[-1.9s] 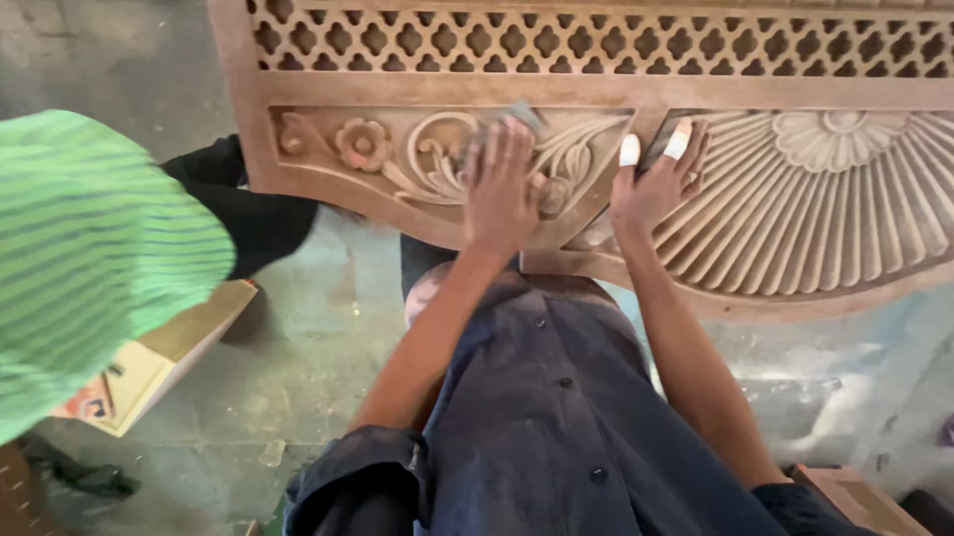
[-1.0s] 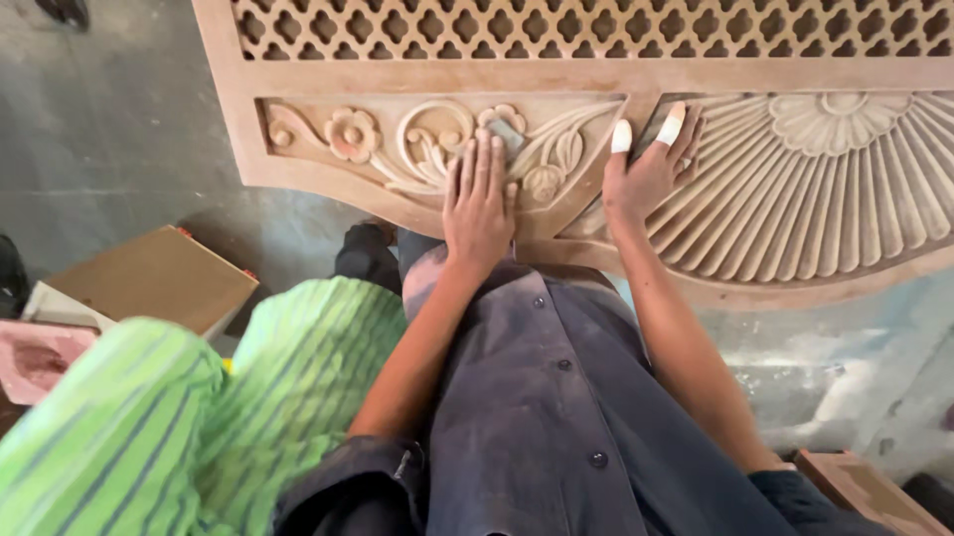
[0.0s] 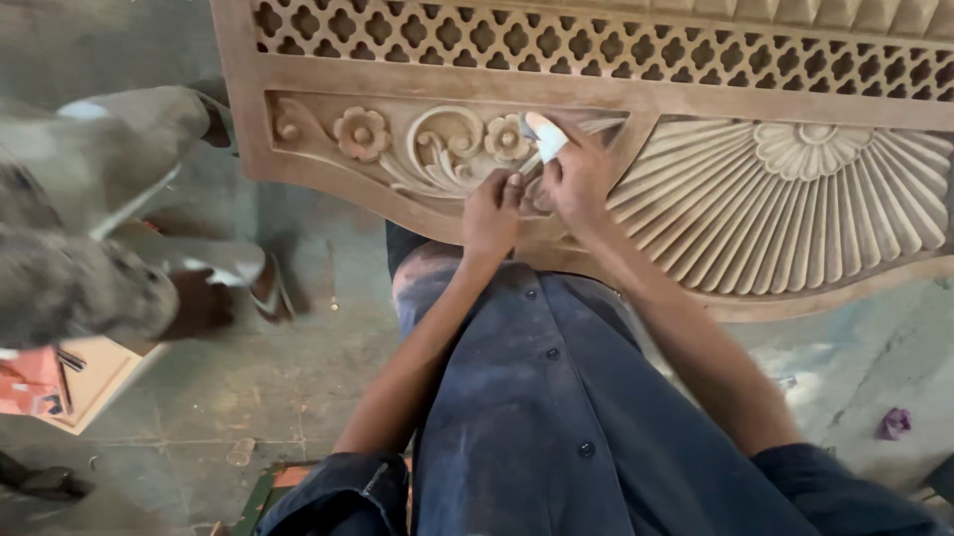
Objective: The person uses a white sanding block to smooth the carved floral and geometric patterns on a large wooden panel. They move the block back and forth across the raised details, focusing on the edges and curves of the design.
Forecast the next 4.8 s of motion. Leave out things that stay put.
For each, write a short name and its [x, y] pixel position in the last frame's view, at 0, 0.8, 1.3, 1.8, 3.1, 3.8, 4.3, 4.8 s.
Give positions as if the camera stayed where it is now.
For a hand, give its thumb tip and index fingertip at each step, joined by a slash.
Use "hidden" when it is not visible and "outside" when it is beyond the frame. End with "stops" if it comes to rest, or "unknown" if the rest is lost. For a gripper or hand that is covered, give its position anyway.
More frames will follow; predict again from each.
small grey sandpaper piece: [528, 164] [508, 165] [517, 163] [497, 145] [517, 152] [553, 161] [559, 177] [587, 183]
left hand: [514, 181]/[514, 186] [438, 166]/[449, 158] [437, 160]/[444, 150] [438, 161]/[443, 153] [444, 159]/[445, 150] [471, 161]/[473, 152] [516, 168]/[515, 156] [520, 181]/[519, 170]
right hand: [546, 151]/[537, 118] [531, 181]/[510, 152] [529, 199]/[518, 172] [523, 171]/[520, 148] [529, 178]/[519, 169] [548, 192]/[557, 176] [546, 202]/[560, 185] [578, 217]/[581, 218]

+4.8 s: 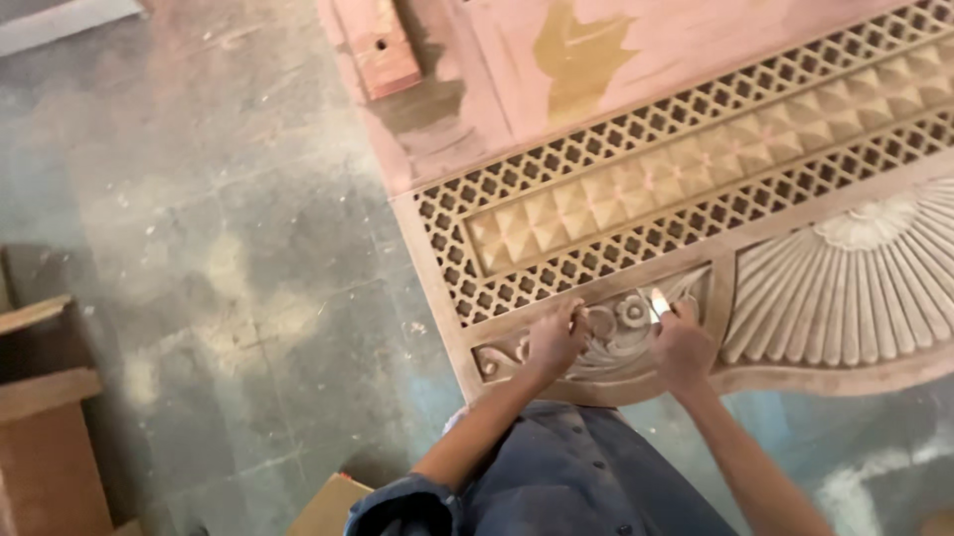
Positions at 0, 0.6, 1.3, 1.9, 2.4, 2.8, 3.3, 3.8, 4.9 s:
small grey sandpaper piece: [648, 298] [617, 306] [623, 300] [623, 296] [626, 303] [613, 298] [600, 352] [613, 331] [640, 323]
left hand: [584, 315]/[582, 307] [583, 315]/[575, 287] [582, 317]/[576, 289] [584, 314]/[579, 285] [587, 317]/[583, 289] [578, 333]/[577, 303] stops
right hand: [655, 329]/[659, 329] [631, 337]/[630, 326] [628, 335]/[631, 322] [623, 303]/[620, 301] [643, 336]/[639, 327] [623, 321]/[620, 322] [615, 366]/[607, 357] [629, 358]/[627, 346] [642, 332]/[657, 341]

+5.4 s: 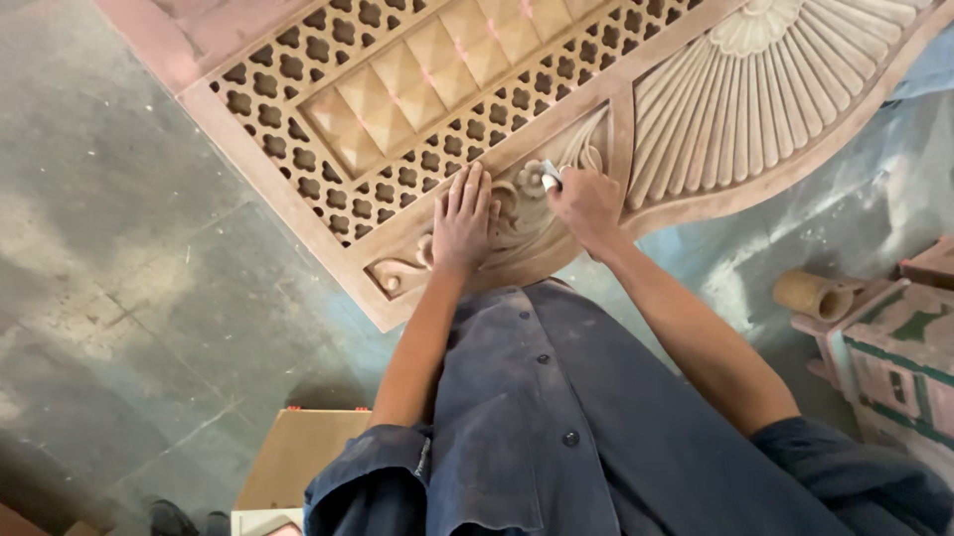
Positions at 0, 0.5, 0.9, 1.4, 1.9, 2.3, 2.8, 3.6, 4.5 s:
small grey sandpaper piece: [549, 171] [551, 160] [551, 156] [530, 151] [458, 167] [462, 202] [460, 203] [457, 206] [453, 215]
left hand: [495, 201]/[483, 169] [504, 193]/[489, 160] [503, 193]/[486, 160] [504, 187]/[500, 183] [460, 162]/[444, 163] [475, 201]/[453, 202] [482, 198]/[484, 184] [458, 205]/[440, 204] [459, 215]/[455, 233]
right hand: [549, 180]/[564, 184] [556, 174]/[567, 179] [552, 169]/[560, 173] [534, 164]/[537, 169] [567, 172]/[565, 163] [572, 161]/[571, 153] [573, 159]/[572, 152] [561, 169]/[556, 158] [552, 177]/[545, 162]

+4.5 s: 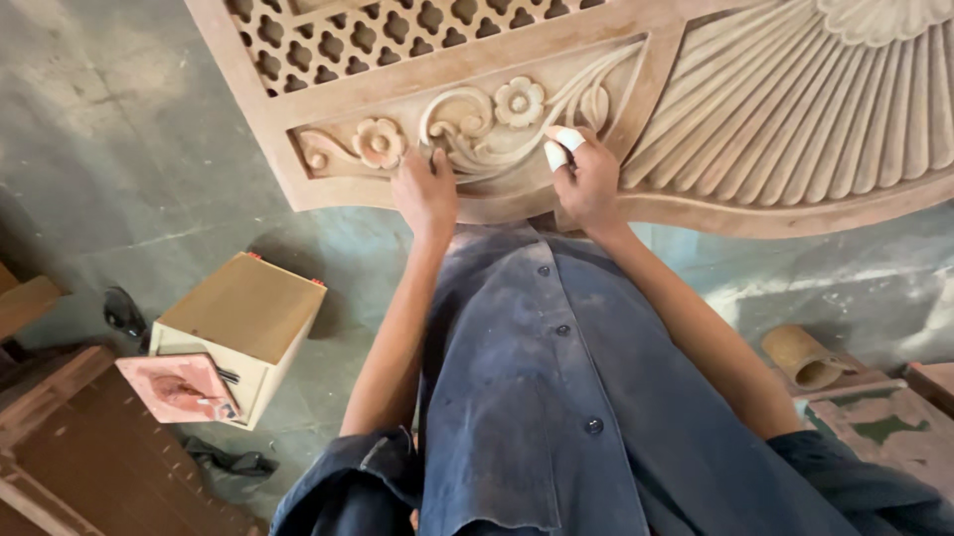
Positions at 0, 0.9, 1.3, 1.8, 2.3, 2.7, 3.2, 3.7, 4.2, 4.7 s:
left hand: [442, 150]/[432, 168] [432, 140]/[426, 150] [424, 136]/[418, 149] [435, 123]/[427, 122] [474, 114]/[470, 100] [486, 115]/[478, 113] [492, 114]/[498, 109] [504, 118]/[509, 117] [479, 141]/[470, 134] [479, 134]/[476, 116]
right hand: [552, 149]/[550, 130] [546, 150]/[545, 131] [543, 146]/[544, 128] [560, 144]/[572, 112] [581, 128]/[607, 104] [584, 131]/[613, 105] [585, 135]/[608, 104] [583, 138]/[601, 105] [592, 133]/[618, 106] [584, 137]/[617, 110]

